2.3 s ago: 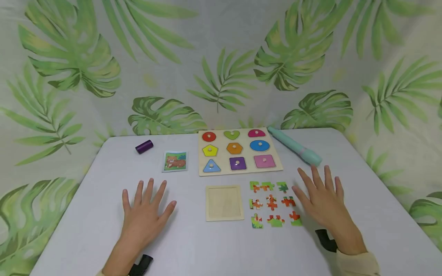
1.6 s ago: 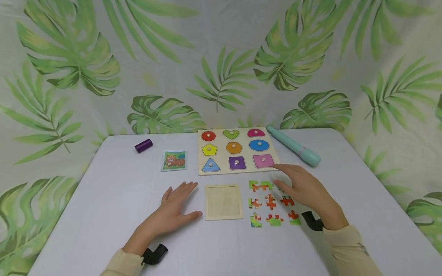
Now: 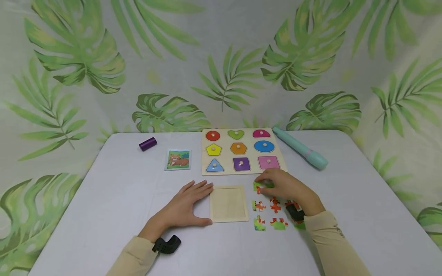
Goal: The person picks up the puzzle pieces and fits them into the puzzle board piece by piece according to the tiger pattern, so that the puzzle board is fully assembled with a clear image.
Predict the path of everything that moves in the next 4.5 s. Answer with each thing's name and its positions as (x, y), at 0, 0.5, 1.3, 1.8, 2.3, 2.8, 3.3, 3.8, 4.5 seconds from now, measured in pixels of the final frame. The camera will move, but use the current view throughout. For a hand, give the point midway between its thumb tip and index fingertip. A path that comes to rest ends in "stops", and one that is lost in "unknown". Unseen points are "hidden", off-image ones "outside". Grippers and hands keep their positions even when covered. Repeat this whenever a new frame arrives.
green and orange corner jigsaw piece: (258, 187) (258, 187) (258, 188) (257, 186) (256, 181) (249, 178) (245, 180) (238, 181) (229, 186)
right hand: (260, 186) (260, 187) (260, 187) (259, 185) (258, 179) (251, 178) (247, 180) (240, 180) (231, 185)

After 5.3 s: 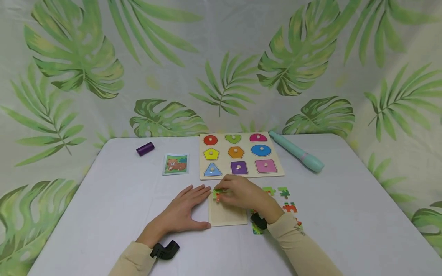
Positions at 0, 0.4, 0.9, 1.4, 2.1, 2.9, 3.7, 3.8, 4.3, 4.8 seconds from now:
right hand: (220, 193) (218, 196) (218, 197) (219, 197) (219, 197) (219, 197) (221, 196) (222, 196) (228, 194) (235, 191)

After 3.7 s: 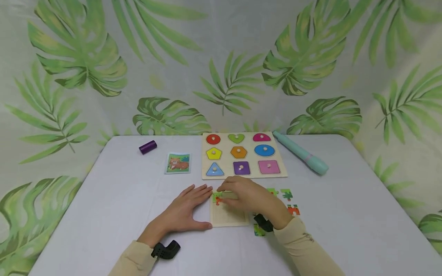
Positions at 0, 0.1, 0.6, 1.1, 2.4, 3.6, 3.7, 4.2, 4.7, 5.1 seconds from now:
right hand: (223, 197) (224, 196) (230, 195) (237, 192) (254, 187) (267, 185) (267, 186) (269, 188) (270, 191) (270, 192)

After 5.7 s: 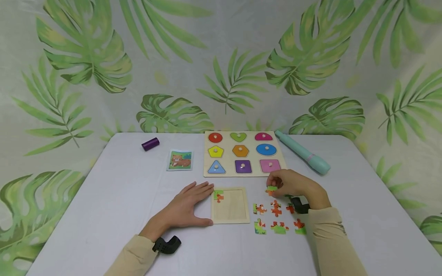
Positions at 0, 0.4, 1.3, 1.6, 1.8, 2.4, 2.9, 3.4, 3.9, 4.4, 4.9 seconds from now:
green and orange edge jigsaw piece: (271, 190) (272, 190) (271, 191) (271, 191) (272, 191) (269, 187) (268, 185) (266, 185) (263, 183) (259, 183) (250, 184)
right hand: (272, 190) (272, 191) (272, 191) (273, 192) (273, 192) (271, 189) (269, 187) (267, 185) (264, 184) (260, 183) (252, 185)

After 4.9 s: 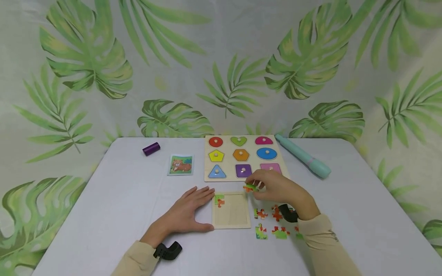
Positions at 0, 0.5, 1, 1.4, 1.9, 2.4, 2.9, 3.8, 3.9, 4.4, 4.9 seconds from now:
green and orange edge jigsaw piece: (251, 189) (247, 187) (245, 187) (243, 188) (239, 189) (235, 189) (233, 191) (232, 193) (231, 193) (229, 196) (228, 199)
right hand: (252, 189) (249, 188) (247, 188) (245, 189) (241, 189) (237, 191) (234, 193) (235, 194) (234, 195) (233, 198) (232, 201)

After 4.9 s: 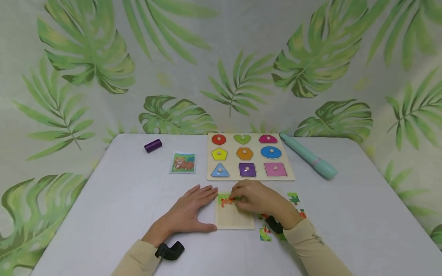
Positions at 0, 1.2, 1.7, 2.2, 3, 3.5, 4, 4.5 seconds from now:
right hand: (235, 201) (234, 203) (233, 200) (237, 197) (247, 191) (260, 191) (268, 191) (274, 189)

